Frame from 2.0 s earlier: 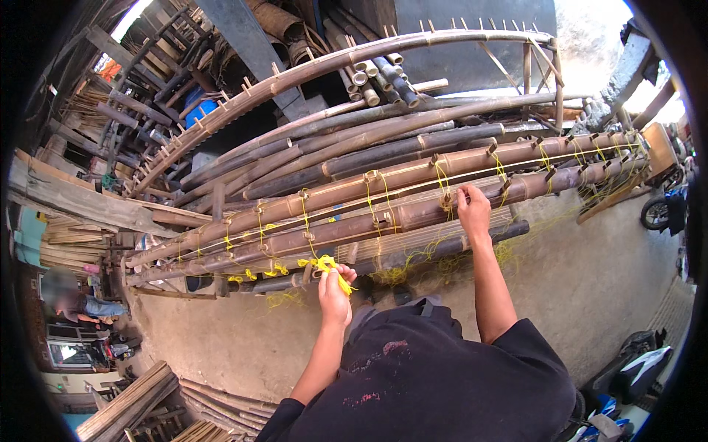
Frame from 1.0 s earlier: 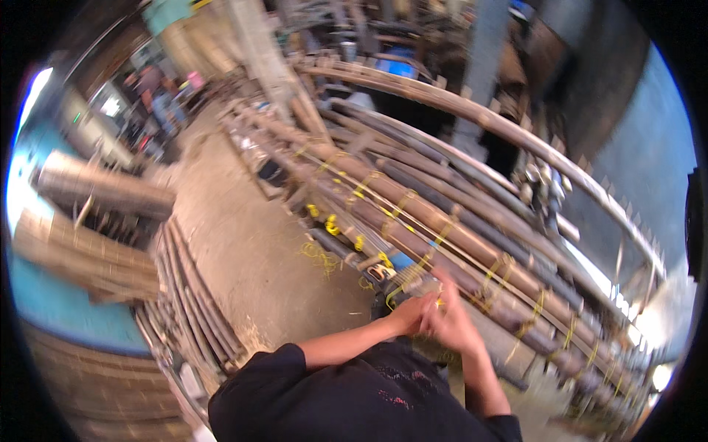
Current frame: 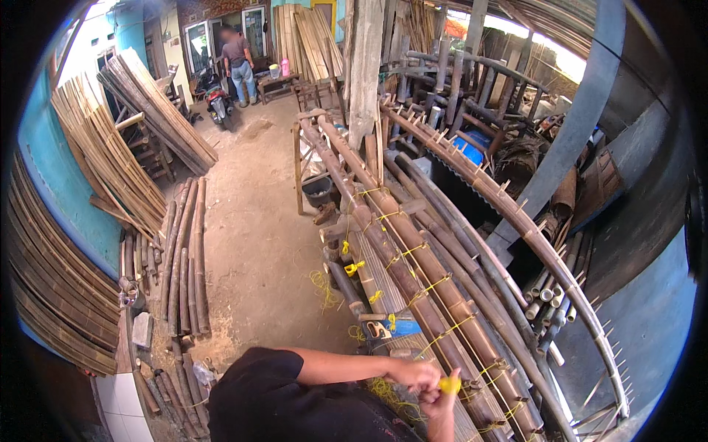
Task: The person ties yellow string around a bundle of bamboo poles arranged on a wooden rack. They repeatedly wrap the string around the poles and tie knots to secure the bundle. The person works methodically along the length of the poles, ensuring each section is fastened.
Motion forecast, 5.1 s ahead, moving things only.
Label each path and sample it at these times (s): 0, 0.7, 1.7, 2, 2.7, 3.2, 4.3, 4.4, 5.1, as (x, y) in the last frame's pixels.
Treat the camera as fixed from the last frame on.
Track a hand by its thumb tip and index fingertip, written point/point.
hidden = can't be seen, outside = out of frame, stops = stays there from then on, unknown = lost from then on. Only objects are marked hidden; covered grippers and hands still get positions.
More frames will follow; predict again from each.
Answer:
yellow string bundle: (449, 385) (429, 397) (457, 382) stops
yellow string bundle: hidden hidden (423, 397) (408, 424) (388, 421) (390, 406) outside outside (419, 433)
left hand: (435, 380)/(425, 387) (408, 392)/(403, 396) (429, 387)/(428, 389) (404, 440)/(418, 427) (411, 420)/(409, 414) (395, 428)/(405, 421) outside/(434, 441) outside/(429, 439) (429, 432)/outside
right hand: (464, 366)/(438, 368) (446, 365)/(421, 373) (403, 410)/(395, 414) outside outside outside outside outside outside

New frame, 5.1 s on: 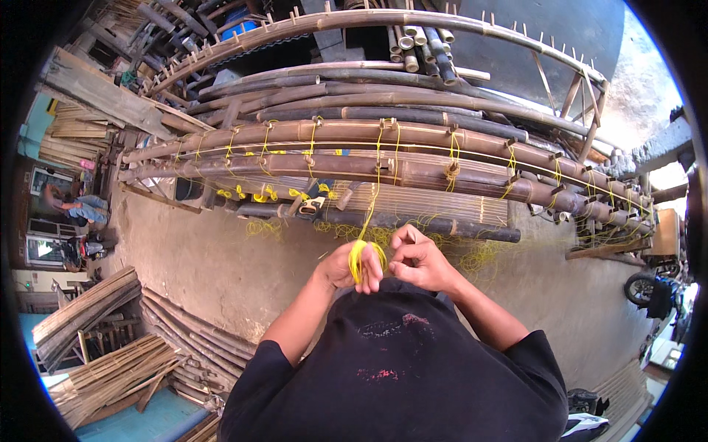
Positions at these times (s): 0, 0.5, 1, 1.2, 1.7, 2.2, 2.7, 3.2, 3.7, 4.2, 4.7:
yellow string bundle: (363, 260) (364, 260) (357, 221) (369, 207) (365, 212) (359, 216) (373, 215) (378, 211) (384, 206) (378, 201) (405, 247)
left hand: (368, 250)/(383, 271) (358, 261)/(367, 266) (343, 226)/(355, 218) (371, 218)/(382, 212) (365, 210)/(372, 210) (360, 215)/(367, 216) (375, 212)/(382, 212) (389, 219)/(393, 222) (378, 214)/(387, 216) (379, 221)/(376, 230) (387, 226)/(384, 239)
right hand: (393, 266)/(395, 266) (373, 247)/(374, 246) (372, 233)/(376, 235) (376, 219)/(372, 231) (456, 178)/(459, 174) (452, 169)/(454, 168) (433, 184)/(432, 186) (386, 201)/(386, 179) (389, 192)/(392, 199) (393, 207)/(369, 218) (394, 188)/(381, 210)

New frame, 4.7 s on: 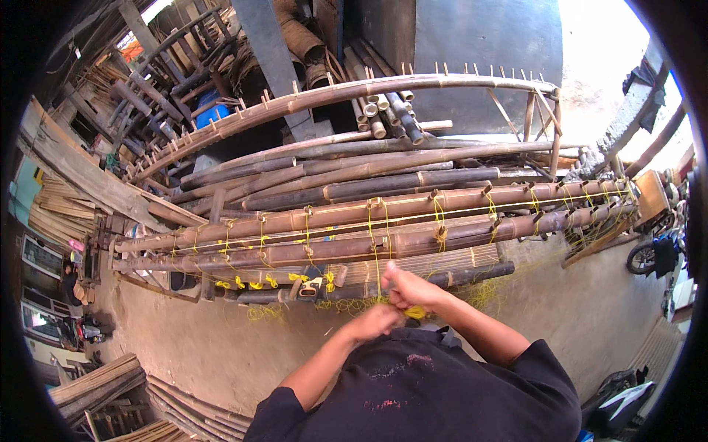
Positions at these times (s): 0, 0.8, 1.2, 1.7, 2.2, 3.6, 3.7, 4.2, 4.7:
yellow string bundle: (415, 313) (388, 292) hidden hidden hidden hidden hidden (385, 269) (385, 269)
yellow string bundle: hidden hidden (387, 213) (371, 188) (375, 210) (374, 290) (380, 293) (365, 294) (373, 300)
left hand: (394, 298)/(394, 310) (385, 296)/(381, 293) (365, 235)/(361, 221) (377, 235)/(372, 228) (377, 237)/(373, 233) (395, 299)/(411, 304) (389, 283)/(415, 291) (391, 288)/(408, 292) (389, 288)/(406, 289)
right hand: (395, 264)/(386, 285) (378, 284)/(385, 279) (389, 213)/(399, 211) (368, 168)/(368, 174) (361, 182)/(363, 191) (414, 321)/(410, 329) (408, 327)/(405, 335) (416, 304)/(411, 313) (415, 297)/(412, 302)

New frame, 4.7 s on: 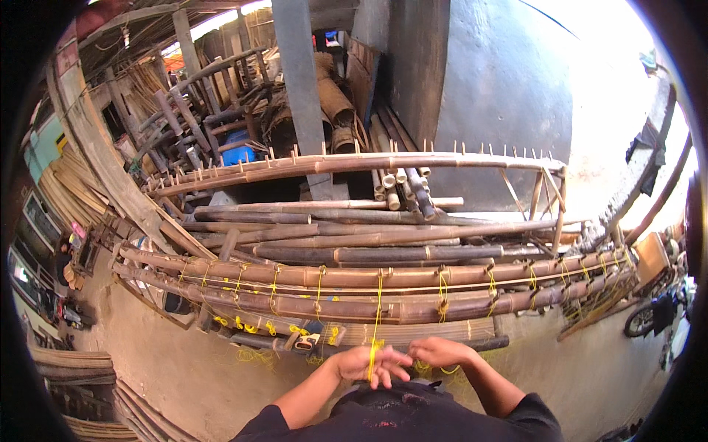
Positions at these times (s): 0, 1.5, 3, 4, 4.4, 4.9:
yellow string bundle: (374, 358) (368, 328) (369, 329) (373, 324) (394, 328) (403, 316)
left hand: (391, 348)/(405, 351) (370, 316)/(381, 303) (370, 339)/(378, 328) (373, 322)/(381, 325) (394, 326)/(404, 330) (402, 330)/(404, 325)
right hand: (414, 359)/(410, 363) (397, 346)/(398, 350) (383, 338)/(379, 340) (449, 301)/(451, 299) (415, 319)/(416, 319) (403, 327)/(401, 308)

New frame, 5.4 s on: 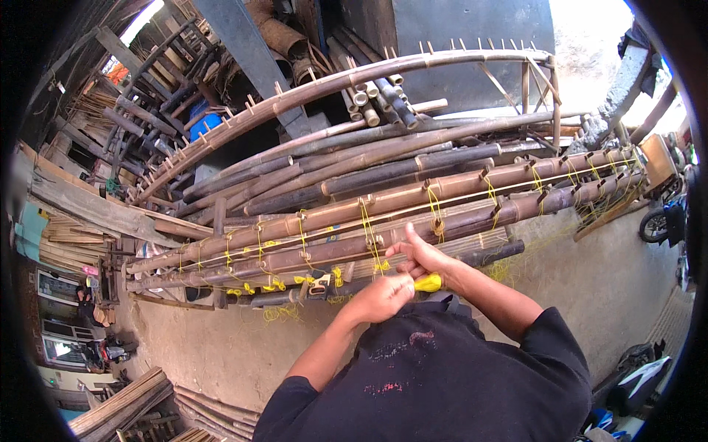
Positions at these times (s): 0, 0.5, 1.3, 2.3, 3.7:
yellow string bundle: (428, 284) (385, 227) (309, 146) hidden hidden
yellow string bundle: hidden hidden (434, 204) (453, 296) (443, 294)
left hand: (404, 278)/(400, 284) (379, 250)/(381, 262) (318, 163)/(312, 159) (471, 299)/(470, 304) (457, 284)/(467, 277)
right hand: (404, 228)/(385, 257) (396, 233)/(386, 253) (439, 209)/(441, 206) (483, 314)/(478, 319) (478, 309)/(473, 315)

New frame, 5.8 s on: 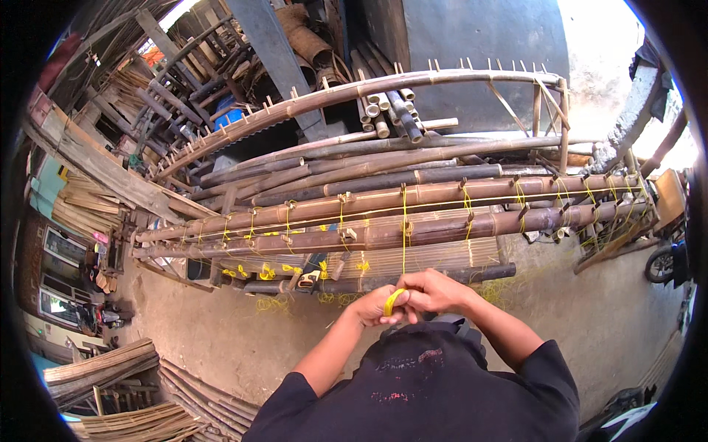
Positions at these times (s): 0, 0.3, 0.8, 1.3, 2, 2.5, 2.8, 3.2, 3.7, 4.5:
yellow string bundle: (393, 301) (392, 275) (377, 263) (326, 252) (353, 252) (370, 251) (379, 251) (385, 237) (404, 225) (440, 257)
left hand: (407, 289)/(413, 306) (386, 284)/(392, 291) (370, 271)/(382, 263) (325, 250)/(334, 250) (353, 251)/(362, 254) (367, 250)/(376, 251) (376, 250)/(384, 250) (389, 251)/(393, 250) (392, 239)/(395, 244) (424, 257)/(416, 270)
right hand: (410, 293)/(402, 294) (402, 266)/(396, 262) (392, 272)/(397, 275) (409, 227)/(414, 225) (417, 207)/(420, 206) (402, 235)/(404, 235) (401, 238)/(403, 238) (389, 263)/(377, 227) (425, 216)/(402, 236) (434, 202)/(413, 223)

